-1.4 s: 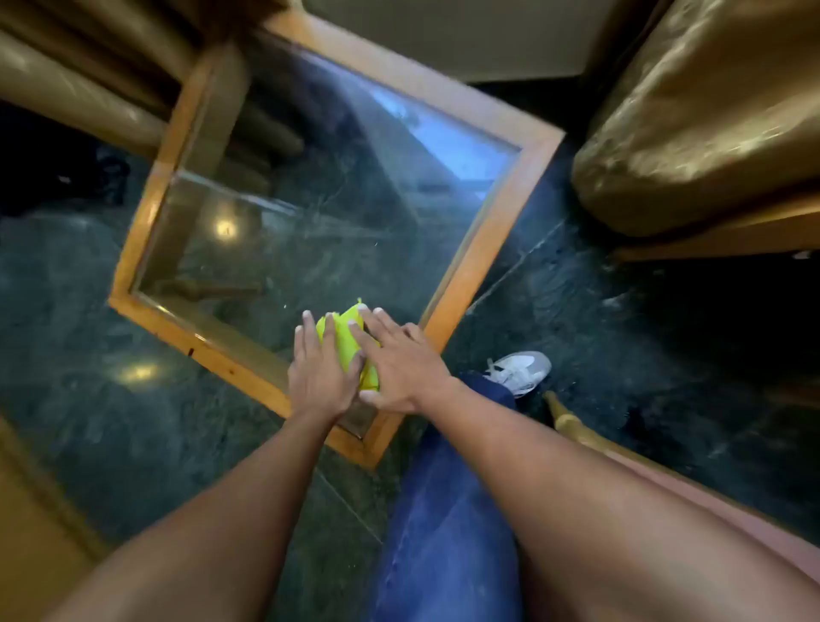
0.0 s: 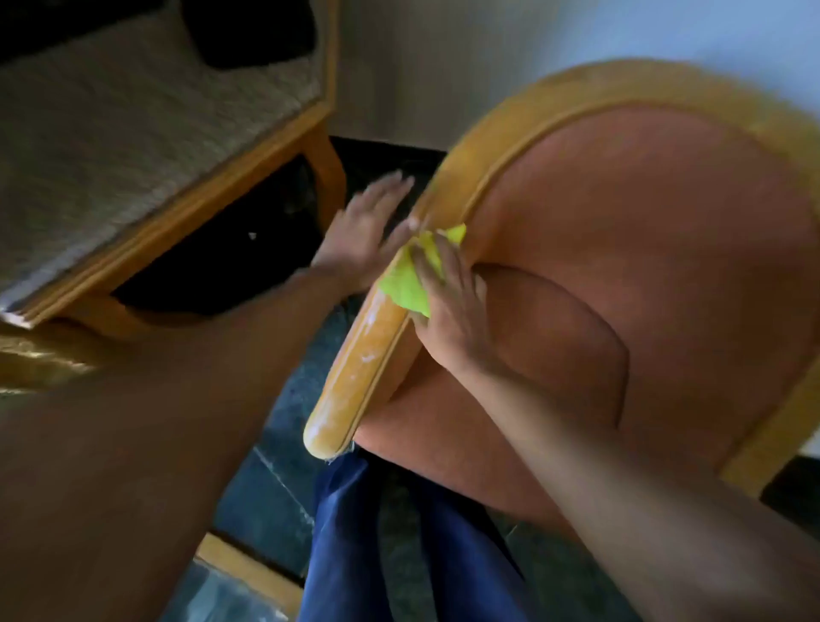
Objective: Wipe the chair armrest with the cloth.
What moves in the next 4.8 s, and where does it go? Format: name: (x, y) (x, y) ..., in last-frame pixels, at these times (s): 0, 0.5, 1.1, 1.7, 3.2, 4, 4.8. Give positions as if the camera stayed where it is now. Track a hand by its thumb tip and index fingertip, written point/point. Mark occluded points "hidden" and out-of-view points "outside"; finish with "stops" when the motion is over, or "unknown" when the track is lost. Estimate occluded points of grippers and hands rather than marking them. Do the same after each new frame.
yellow-green cloth: (418, 269) (363, 353) (324, 391) (372, 329) (681, 513) (759, 488) (697, 617)
left hand: (415, 222)/(405, 181) (460, 267)/(475, 210) (459, 267)/(472, 214) (456, 273)/(478, 215) (627, 386)/(662, 340) (800, 479)/outside (796, 474)/outside
right hand: (411, 322)/(418, 255) (344, 371)/(361, 333) (319, 405)/(331, 372) (360, 344)/(375, 312) (674, 495)/(707, 495) (740, 477)/(795, 485) (676, 607)/(721, 607)

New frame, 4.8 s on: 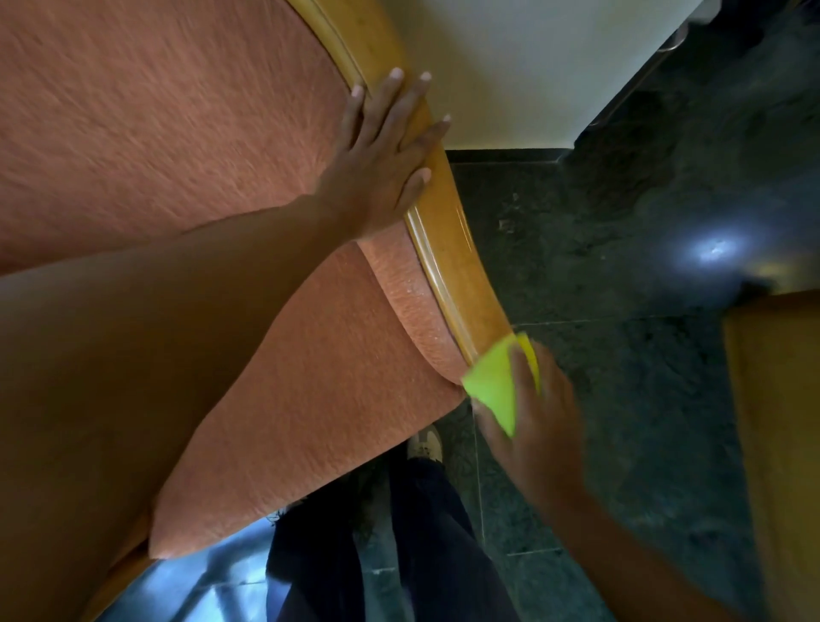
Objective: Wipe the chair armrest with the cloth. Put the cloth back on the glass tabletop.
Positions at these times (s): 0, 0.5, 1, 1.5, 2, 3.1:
yellow-green cloth: (504, 381) (431, 198) (440, 227) (487, 347) (496, 352) outside
left hand: (427, 166)/(439, 111) (423, 155)/(431, 102) (426, 161)/(433, 104) (420, 160)/(425, 105) (400, 209)/(415, 137) outside
right hand: (479, 395)/(518, 344) (407, 207)/(452, 142) (418, 235)/(466, 175) (464, 360)/(504, 301) (470, 392)/(477, 328) outside

